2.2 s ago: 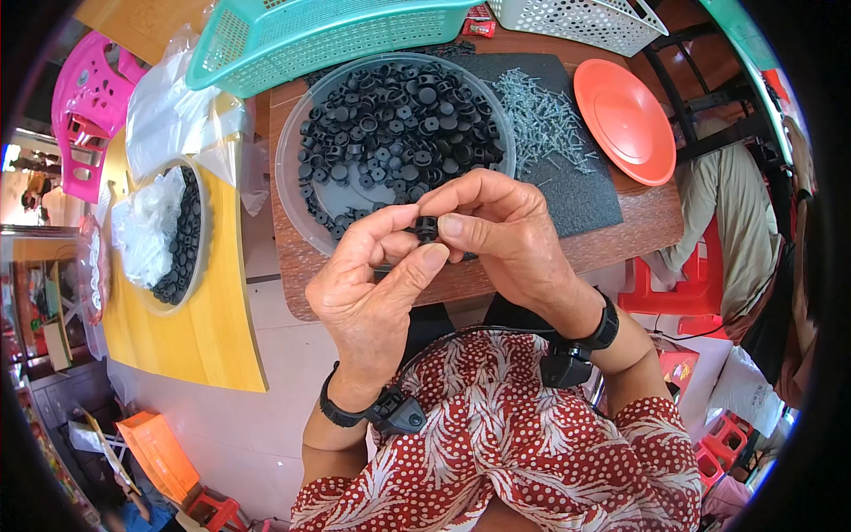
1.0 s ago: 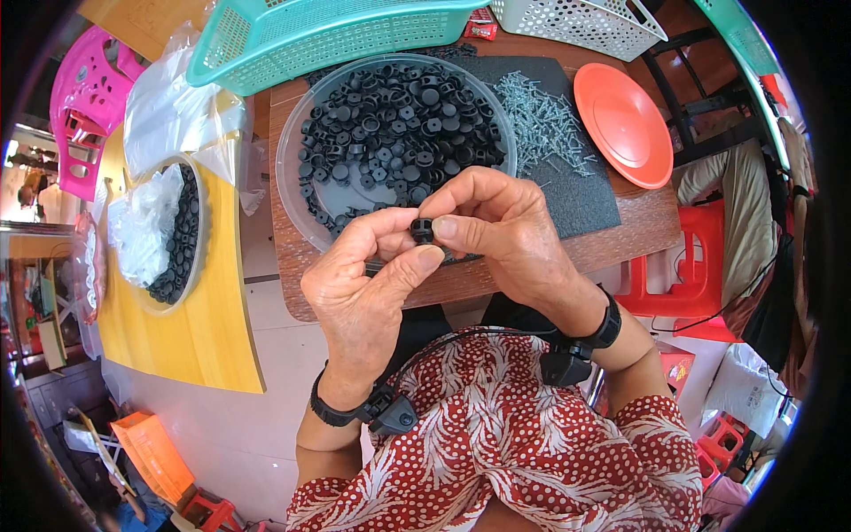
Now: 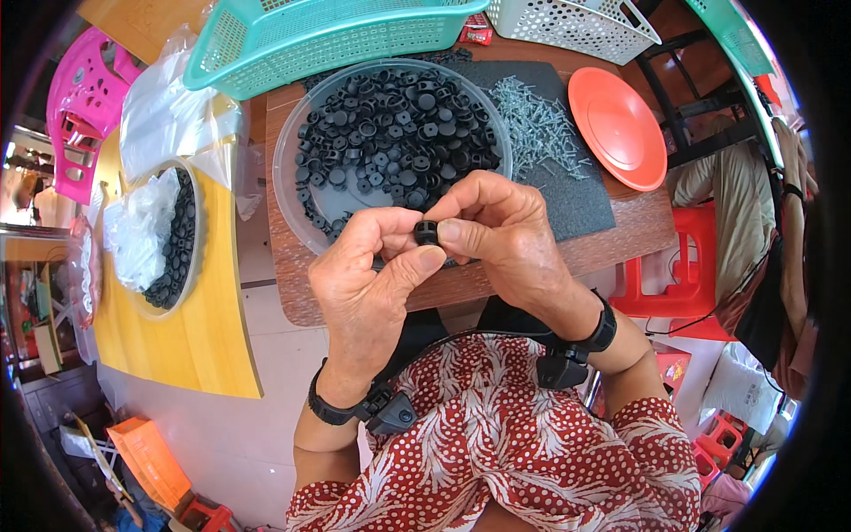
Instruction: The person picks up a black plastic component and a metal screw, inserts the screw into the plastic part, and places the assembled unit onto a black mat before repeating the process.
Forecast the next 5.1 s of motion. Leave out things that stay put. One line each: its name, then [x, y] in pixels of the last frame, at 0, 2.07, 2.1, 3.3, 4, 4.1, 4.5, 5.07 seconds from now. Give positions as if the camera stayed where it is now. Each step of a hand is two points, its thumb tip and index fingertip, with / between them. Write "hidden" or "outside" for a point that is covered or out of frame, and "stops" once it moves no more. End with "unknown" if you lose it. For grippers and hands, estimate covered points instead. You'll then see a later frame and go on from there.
black plastic assembled unit: [425, 233] [431, 225] [431, 225] [447, 228] [553, 116] [564, 97] hidden hidden
left hand: [445, 248]/[423, 220] [442, 238]/[424, 212] [442, 238]/[423, 212] [452, 240]/[441, 211] [297, 229]/[283, 217] [289, 221]/[274, 209] [307, 195]/[302, 180] [325, 193]/[322, 179]
right hand: [439, 231]/[440, 218] [445, 224]/[443, 215] [445, 224]/[443, 215] [459, 232]/[445, 213] [558, 110]/[547, 105] [570, 91]/[561, 86] [587, 12]/[582, 17] outside

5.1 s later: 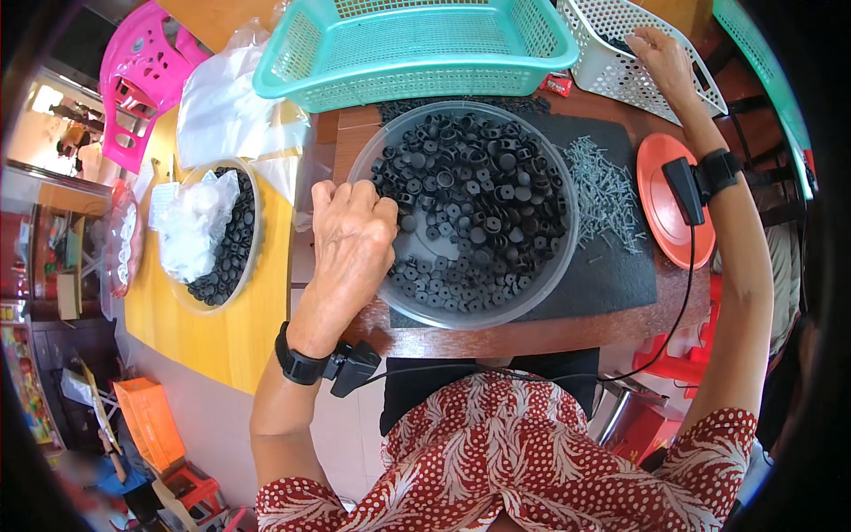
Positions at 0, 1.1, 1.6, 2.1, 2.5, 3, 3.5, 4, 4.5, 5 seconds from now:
black plastic disc with hole: hidden [472, 307] [491, 303] [475, 296] [467, 292] [476, 293] [485, 299] [479, 302] [447, 293] [449, 284]
small metal screw: hidden hidden hidden hidden hidden hidden [494, 297] [488, 302] [459, 292] [459, 282]
left hand: [387, 226]/[388, 214] [480, 312]/[469, 293] [489, 314]/[483, 286] [476, 303]/[469, 277] [465, 301]/[462, 274] [472, 303]/[471, 275] [482, 311]/[479, 279] [482, 314]/[475, 285] [448, 300]/[440, 277] unknown
right hand: [630, 40]/[636, 34] [493, 303]/[491, 286] [503, 301]/[505, 286] [556, 279]/[564, 269] [595, 265]/[587, 254] [551, 278]/[553, 268] [511, 299]/[513, 284] [500, 306]/[507, 300] [537, 273]/[543, 259] [488, 262]/[485, 256]

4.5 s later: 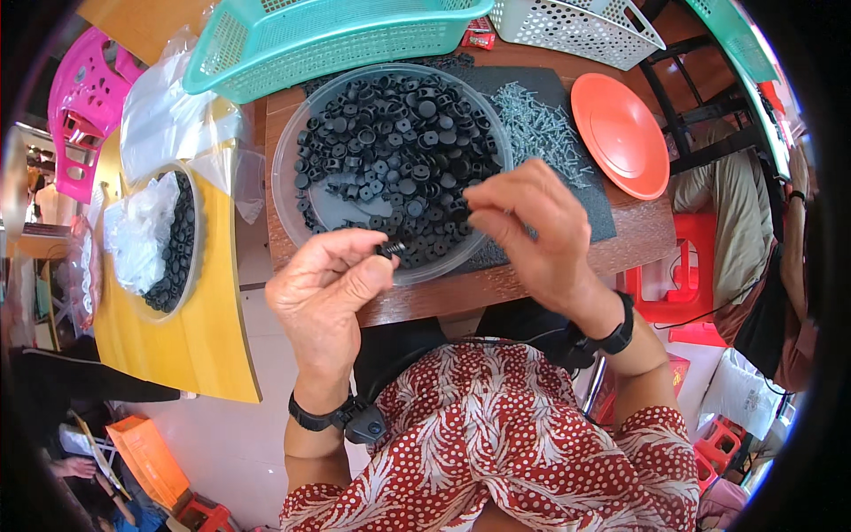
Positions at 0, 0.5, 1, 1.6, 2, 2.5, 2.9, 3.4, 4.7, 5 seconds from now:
black plastic disc with hole: [384, 250] [384, 239] [383, 228] [380, 231] [393, 233] [392, 229] [393, 232] [401, 229] [407, 238] [409, 238]
small metal screw: [396, 247] [394, 237] [392, 226] [391, 228] [405, 229] [403, 227] hidden hidden hidden hidden
right hand: [481, 217]/[482, 198] [429, 218]/[425, 211] [415, 235]/[415, 216] [413, 246]/[405, 216] [435, 228]/[421, 200] [430, 219]/[410, 211] [427, 221]/[406, 211] [427, 221]/[414, 206] [427, 234]/[419, 220] [428, 236]/[420, 223]

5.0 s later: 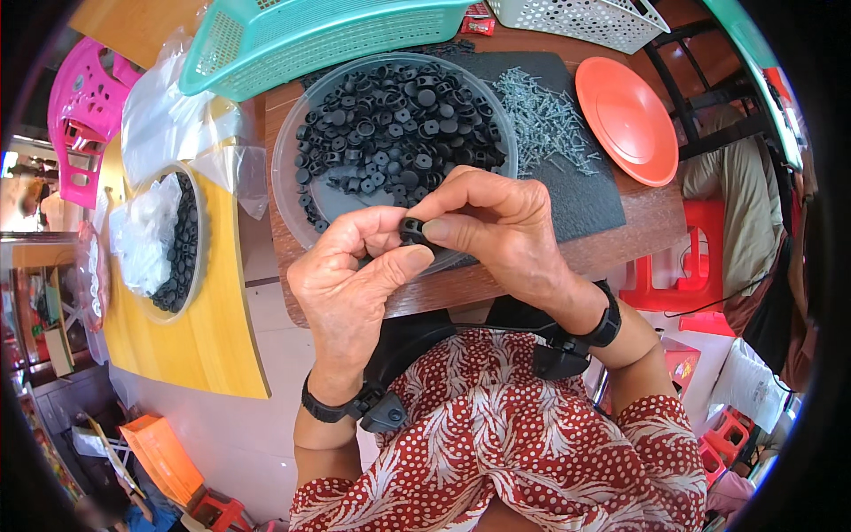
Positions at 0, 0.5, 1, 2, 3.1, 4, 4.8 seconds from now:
black plastic disc with hole: [411, 231] [411, 230] [418, 235] [423, 240] [436, 240] hidden hidden
black plastic cap: [415, 230] [415, 229] [422, 233] [427, 239] [439, 239] hidden hidden
left hand: [425, 248]/[401, 214] [430, 244]/[410, 219] [442, 246]/[408, 232] [444, 254]/[410, 229] [446, 252]/[425, 228] [328, 224]/[311, 205] [344, 211]/[351, 182]
right hand: [430, 229]/[421, 215] [429, 225]/[422, 217] [433, 227]/[431, 221] [448, 253]/[438, 225] [444, 259]/[445, 228] outside outside

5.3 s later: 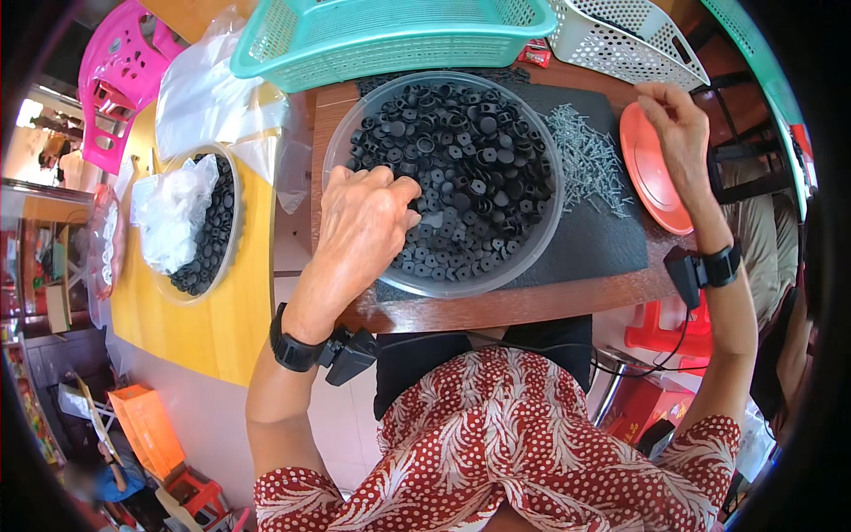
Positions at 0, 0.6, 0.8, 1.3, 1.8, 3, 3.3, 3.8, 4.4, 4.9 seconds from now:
black plastic disc with hole: hidden hidden hidden [453, 259] [471, 259] [456, 255] [456, 258] stops
small metal screw: hidden hidden hidden hidden hidden hidden hidden [513, 245] [472, 270] [476, 268]
left hand: [410, 214]/[409, 200] [408, 216]/[402, 209] [422, 225]/[421, 222] [438, 249]/[441, 237] [470, 265]/[470, 239] [458, 262]/[447, 239] [457, 263]/[446, 239] [457, 268]/[452, 242] [458, 273]/[456, 243] [458, 275]/[453, 246]
right hand: [643, 100]/[642, 88] [589, 213]/[590, 201] [503, 252]/[506, 239] [469, 261]/[471, 242] [488, 254]/[499, 242] [574, 209]/[578, 211] [580, 225]/[587, 225] [528, 253]/[535, 245] [494, 270]/[495, 260] [494, 277]/[492, 269]

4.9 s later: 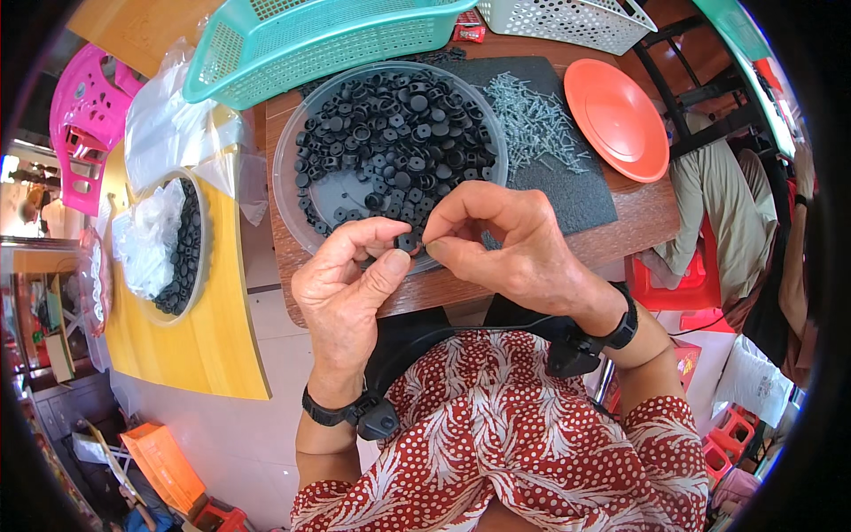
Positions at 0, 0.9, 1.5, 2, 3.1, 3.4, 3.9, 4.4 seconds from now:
black plastic disc with hole: [407, 242] [412, 244] [358, 246] [327, 244] [357, 240] [361, 240] [392, 241] [418, 244]
small metal screw: [422, 245] [422, 242] [370, 243] [336, 238] [367, 233] [370, 233] [401, 236] [431, 236]
black plastic cap: hidden hidden hidden hidden [379, 220] [389, 231] [425, 228] [455, 229]
left hand: [406, 254]/[397, 227] [420, 256]/[408, 229] [364, 253]/[348, 234] [326, 250]/[318, 232] [361, 250]/[343, 225] [358, 250]/[350, 226] [386, 251]/[382, 227] [412, 251]/[396, 221]
right hand: [442, 251]/[438, 243] [437, 247]/[434, 241] [416, 238]/[418, 214] [394, 196]/[389, 196] [393, 236]/[401, 211] [407, 248]/[398, 221] [440, 242]/[428, 211] [472, 234]/[449, 210]

